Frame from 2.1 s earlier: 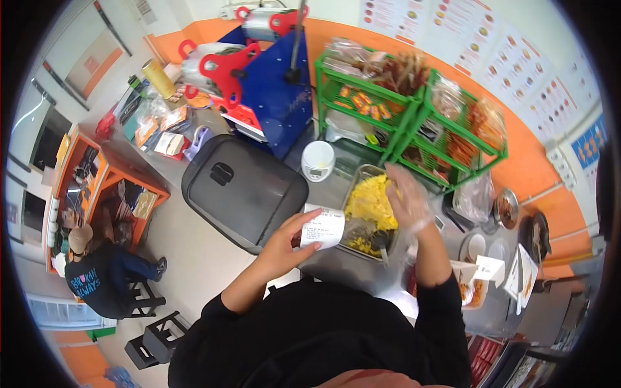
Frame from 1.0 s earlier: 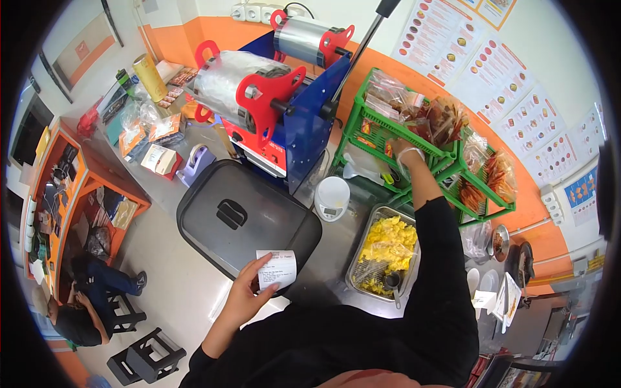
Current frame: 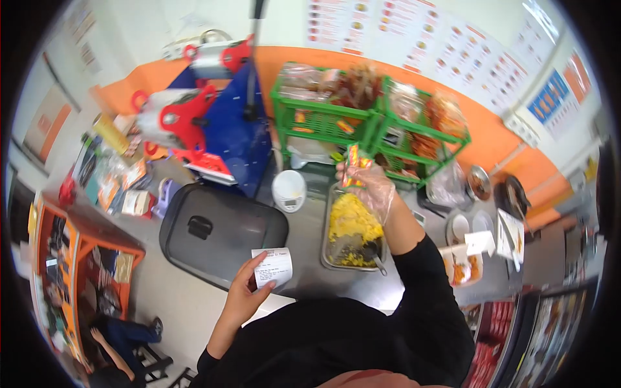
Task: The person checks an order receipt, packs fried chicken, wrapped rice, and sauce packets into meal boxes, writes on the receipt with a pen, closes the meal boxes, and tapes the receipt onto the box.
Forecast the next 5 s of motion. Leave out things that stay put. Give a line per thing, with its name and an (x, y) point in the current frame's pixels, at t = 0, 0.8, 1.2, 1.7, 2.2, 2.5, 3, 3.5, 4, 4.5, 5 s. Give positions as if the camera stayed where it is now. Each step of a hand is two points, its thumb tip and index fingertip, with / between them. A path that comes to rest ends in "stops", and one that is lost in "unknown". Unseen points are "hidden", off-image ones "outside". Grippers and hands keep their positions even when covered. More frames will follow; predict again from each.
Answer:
white paper receipt: (274, 268) (437, 275) (434, 287) (425, 289) (390, 289) (387, 289) stops
black pen: hidden (509, 268) (509, 268) (509, 268) (506, 280) (418, 305) (395, 291) (400, 291) (403, 293) stops
red and green sauce packets: (351, 167) (433, 261) stops
red and green sauce packets: (353, 163) (469, 270) (460, 262) (464, 261) (464, 261) (464, 261) hidden hidden hidden hidden hidden
left hand: (275, 284)/(266, 253) (432, 290)/(435, 261) (433, 300)/(431, 274) (424, 296)/(420, 277) (386, 297)/(389, 280) (382, 298)/(386, 281) stops
right hand: (349, 168)/(346, 157) (472, 275)/(472, 266) (465, 265)/(463, 261) (508, 274)/(506, 275) (500, 273)/(499, 276) (406, 302)/(404, 298) (380, 291)/(381, 290) (384, 289)/(385, 288) (388, 291)/(390, 290) stops

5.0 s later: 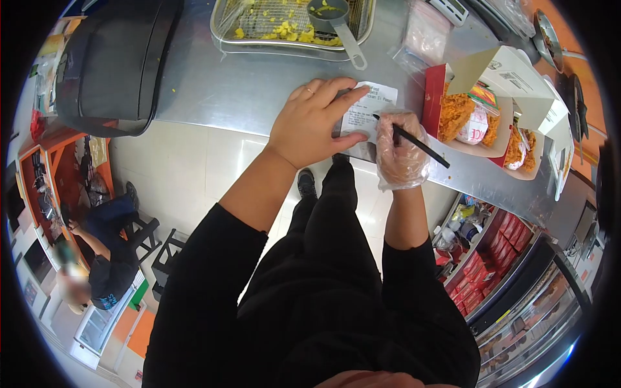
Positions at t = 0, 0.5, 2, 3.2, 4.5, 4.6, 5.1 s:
white paper receipt: (367, 112) (368, 110) (368, 111) (368, 110) (364, 98) (364, 98) (393, 73)
black pen: (412, 141) (408, 143) (409, 149) (402, 149) (530, 187) (531, 178) (548, 141)
left hand: (358, 136)/(368, 91) (356, 134)/(369, 91) (358, 136)/(368, 91) (352, 134)/(369, 91) (357, 121)/(360, 77) (358, 123)/(361, 82) (395, 112)/(395, 89)
right hand: (383, 121)/(387, 119) (376, 124)/(383, 122) (382, 127)/(385, 125) (374, 129)/(377, 127) (532, 196)/(529, 202) (534, 188)/(530, 193) (563, 165)/(559, 162)

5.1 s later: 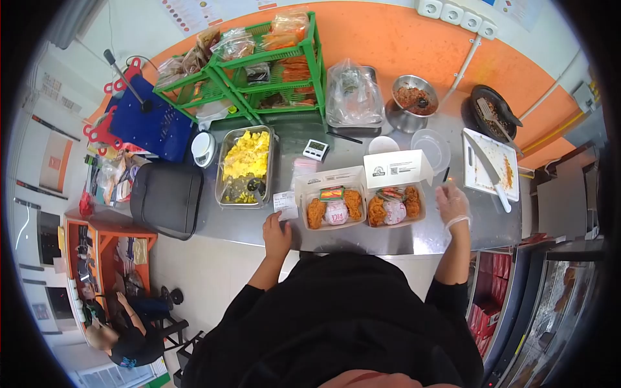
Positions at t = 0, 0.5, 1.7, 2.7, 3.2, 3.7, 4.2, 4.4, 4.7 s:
cardboard meal box: (394, 196) (394, 196) (400, 204) (402, 222) (405, 222) (404, 226) (414, 226) stops
left hand: (285, 222)/(280, 212) (339, 201)/(338, 143) (371, 215)/(361, 212) (386, 221)/(382, 202) (387, 216)/(384, 216) (381, 230)/(379, 220) (394, 249)/(404, 230) (396, 251)/(406, 234) (395, 253)/(404, 236)
right hand: (436, 189)/(440, 189) (320, 62)/(312, 60) (427, 224)/(426, 212) (427, 222)/(426, 220) (429, 222)/(426, 222) (426, 232)/(427, 222) (427, 246)/(424, 234) stops

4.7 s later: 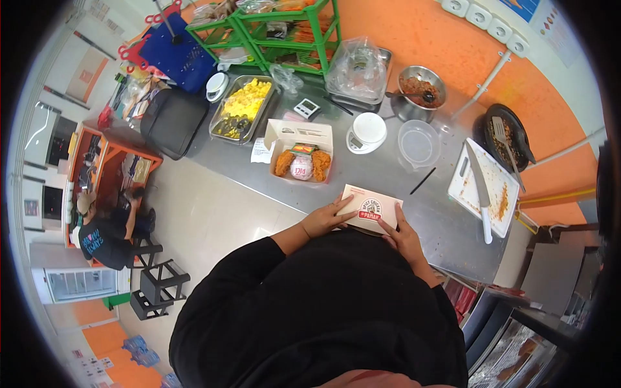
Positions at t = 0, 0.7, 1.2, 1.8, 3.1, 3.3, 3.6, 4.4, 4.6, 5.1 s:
cardboard meal box: (372, 210) (373, 209) (374, 209) (374, 209) (384, 200) stops
cardboard meal box: (300, 155) (300, 155) (300, 155) (300, 155) (300, 161) (293, 163) (293, 160) (317, 163) (323, 163) (307, 164)
left hand: (346, 228)/(358, 213) (343, 227)/(356, 213) (353, 231)/(364, 217) (352, 229)/(366, 219) (283, 158)/(284, 152) (278, 150)/(280, 154) (277, 139)/(290, 148) (290, 155)/(295, 151) (289, 154)/(292, 153) (286, 143)/(288, 154)
right hand: (382, 238)/(378, 221) (384, 236)/(379, 220) (372, 233)/(368, 218) (374, 228)/(367, 220) (326, 162)/(336, 157) (325, 155)/(335, 158) (326, 164)/(341, 161) (363, 167)/(360, 161) (371, 164)/(364, 163) (352, 158)/(347, 161)

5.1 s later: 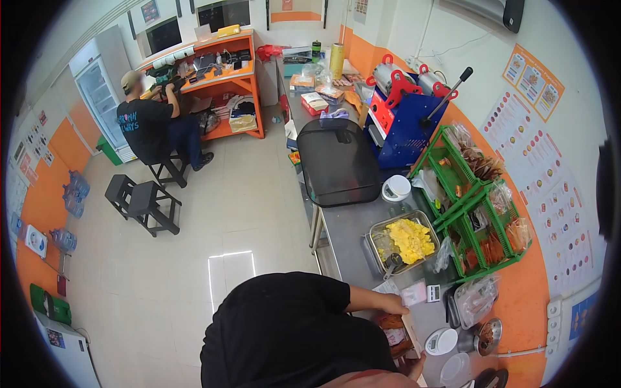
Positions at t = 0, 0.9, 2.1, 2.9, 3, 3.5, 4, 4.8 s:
white paper receipt: (386, 287) (386, 287) (386, 287) (386, 287) (386, 287) (386, 287) (386, 287) (405, 355)
cardboard meal box: (403, 335) (403, 333) (405, 333) (405, 334) (406, 336) (433, 376) (417, 387) outside
left hand: (409, 312)/(395, 310) (402, 317)/(390, 316) (377, 328)/(391, 330) (380, 333)/(392, 329) (382, 335)/(397, 330) (407, 375)/(415, 365) (412, 343)/(415, 333) (401, 356)/(409, 355)
right hand: (424, 352)/(414, 346) (417, 356)/(410, 352) (389, 353)/(399, 343) (390, 353)/(398, 343) (389, 353)/(399, 342) outside outside outside

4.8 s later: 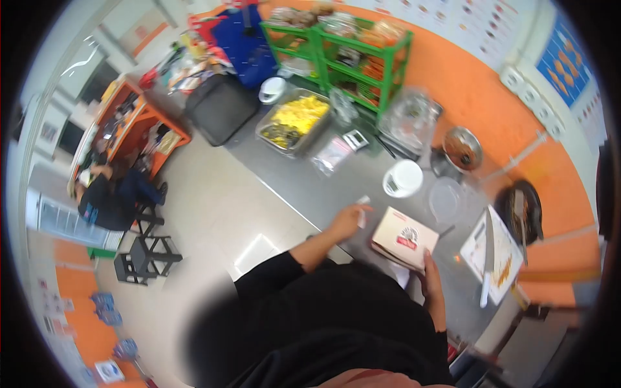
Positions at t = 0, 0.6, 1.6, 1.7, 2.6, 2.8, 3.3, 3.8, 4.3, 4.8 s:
white paper receipt: (363, 210) (373, 218) (163, 175) (158, 165) hidden hidden hidden (176, 62) (182, 68) (182, 69)
cardboard meal box: (396, 257) (396, 257) (182, 172) (174, 161) (156, 100) (166, 85) (176, 80) stops
cardboard meal box: (405, 239) (400, 236) (169, 160) (164, 150) (156, 90) (167, 76) (179, 71) stops
left hand: (358, 214)/(367, 209) (387, 216)/(392, 210) (161, 168)/(169, 168) (156, 158)/(164, 157) (152, 93)/(162, 97) (164, 76)/(174, 80) (177, 71)/(185, 78) (172, 69)/(175, 62) (176, 80)/(181, 69) (177, 80)/(181, 70)
right hand: (428, 252)/(418, 250) (425, 246)/(415, 241) (191, 153)/(194, 159) (183, 142)/(186, 149) (165, 87)/(170, 93) (176, 74)/(182, 80) (189, 71)/(195, 80) (204, 89)/(207, 91) (207, 101)/(207, 104) (177, 77)/(180, 74)

